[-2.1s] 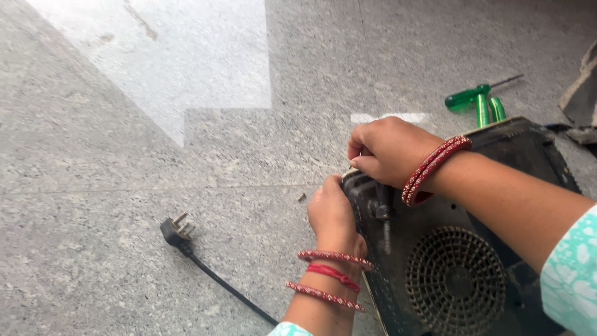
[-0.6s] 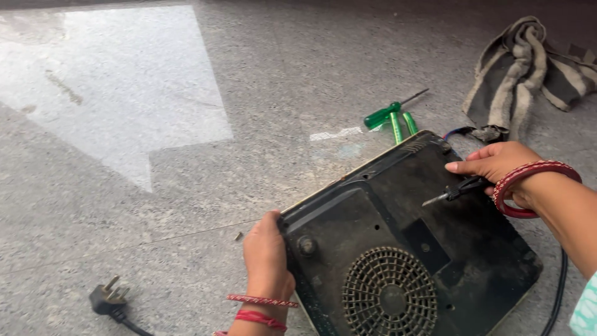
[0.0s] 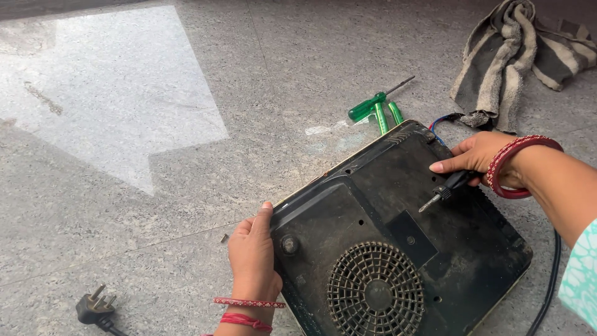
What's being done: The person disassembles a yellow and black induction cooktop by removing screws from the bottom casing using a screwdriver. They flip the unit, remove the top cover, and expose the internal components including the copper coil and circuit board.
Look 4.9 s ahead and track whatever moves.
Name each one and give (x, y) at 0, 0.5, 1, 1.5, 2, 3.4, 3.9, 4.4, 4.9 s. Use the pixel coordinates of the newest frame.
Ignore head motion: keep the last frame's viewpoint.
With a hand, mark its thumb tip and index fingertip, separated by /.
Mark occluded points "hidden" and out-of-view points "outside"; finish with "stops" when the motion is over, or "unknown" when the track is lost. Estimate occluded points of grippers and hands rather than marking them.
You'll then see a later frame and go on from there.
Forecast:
black cooktop base with copper coil: (396, 238) (384, 234) (356, 235) (413, 223) (381, 252) (372, 239) stops
yellow cooktop cover with black glass: hidden (342, 154) (336, 142) (408, 180) (376, 226) (361, 224) (361, 222) (357, 227) (364, 220)
black-handled screwdriver: (451, 187) (473, 197) (473, 207) (494, 237) (531, 289) (473, 298) (459, 299) stops
left hand: (263, 205)/(270, 217) (240, 198)/(254, 208) (187, 197)/(205, 202) (216, 289)/(228, 280) (185, 254)/(231, 209) (261, 226)/(239, 213) (263, 224)/(251, 210) (250, 218)/(233, 206) (253, 209)/(238, 198)
right hand: (434, 170)/(443, 172) (455, 166)/(461, 168) (459, 164)/(454, 161) (488, 196)/(484, 175) (501, 225)/(475, 209) (481, 264)/(474, 256) (479, 247)/(479, 244) (409, 186)/(428, 187) (419, 177)/(428, 174)

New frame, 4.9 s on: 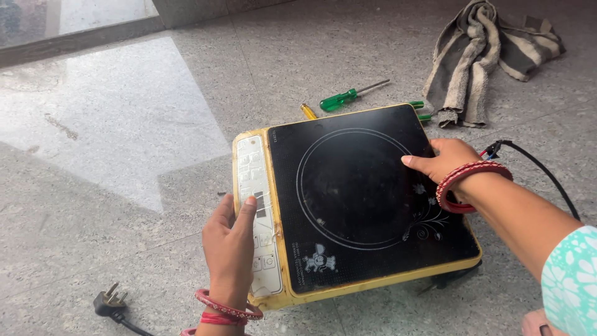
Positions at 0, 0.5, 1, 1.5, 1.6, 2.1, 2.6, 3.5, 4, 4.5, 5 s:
black cooktop base with copper coil: (360, 217) (360, 217) (360, 217) (360, 217) (360, 217) (360, 217) (360, 217) (360, 217) (361, 195) (370, 175) (385, 167)
yellow cooktop cover with black glass: (354, 203) (354, 204) (350, 204) (342, 200) (343, 200) (343, 208) (414, 278) outside outside (372, 311) (309, 287)
left hand: (250, 198)/(239, 192) (233, 194)/(240, 191) (237, 194)/(253, 199) (229, 190)/(247, 192) (229, 190)/(239, 187) (229, 199)/(229, 186) (187, 257)/(222, 255) outside outside (100, 257)/(179, 250) (72, 174)/(153, 168)
right hand: (405, 160)/(416, 158) (409, 151)/(423, 148) (403, 142)/(407, 154) (405, 135)/(407, 152) (408, 134)/(411, 153) (438, 137)/(430, 161) (553, 152)/(504, 146) (492, 233)/(478, 224) (464, 244)/(441, 218) (440, 245)/(434, 228) (420, 264)/(399, 236)

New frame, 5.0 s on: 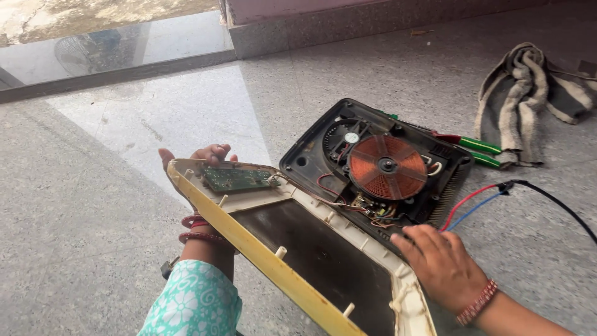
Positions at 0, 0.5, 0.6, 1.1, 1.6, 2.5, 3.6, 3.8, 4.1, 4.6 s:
black cooktop base with copper coil: (375, 170) (370, 153) (370, 153) (370, 153) (370, 153) (370, 153) (370, 153) (370, 153) (370, 153) (371, 139)
yellow cooktop cover with black glass: (303, 252) (297, 249) (294, 248) (282, 237) (280, 234) (281, 226) (267, 215) stops
black-handled screwdriver: (456, 284) (456, 284) (456, 284) (456, 284) (456, 284) (456, 284) (461, 305) (467, 303) (484, 245) (484, 245)
left hand: (155, 153)/(206, 155) (177, 175)/(208, 176) (178, 188)/(203, 183) (182, 191)/(206, 186) (205, 208)/(201, 201) (210, 214)/(206, 211) (317, 202)/(279, 175) (359, 220)/(331, 187) (338, 201)/(320, 189) (331, 202)/(325, 196)
right hand: (412, 264)/(395, 236) (398, 276)/(377, 259) (395, 271)/(377, 254) (382, 259)/(369, 243) (370, 258)/(362, 242) (373, 257)/(371, 250) (467, 303)/(460, 291) (480, 300)/(466, 274) (467, 287)/(458, 267) (415, 225)/(405, 203)

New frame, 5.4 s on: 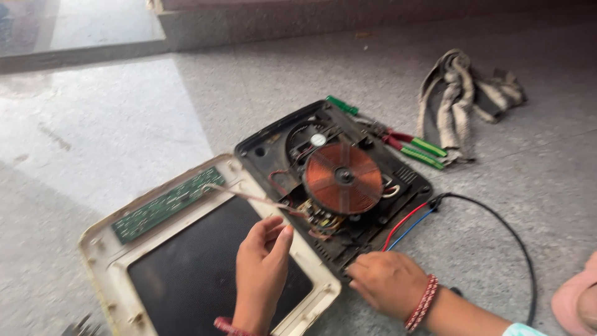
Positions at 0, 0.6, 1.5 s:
grey striped cloth: (462, 98) (467, 96) (478, 95)
left hand: (287, 230)/(281, 221) (309, 229)/(313, 244) (294, 239)/(295, 235)
right hand: (356, 283)/(362, 277) (438, 165)/(445, 149) (477, 126)/(491, 98)

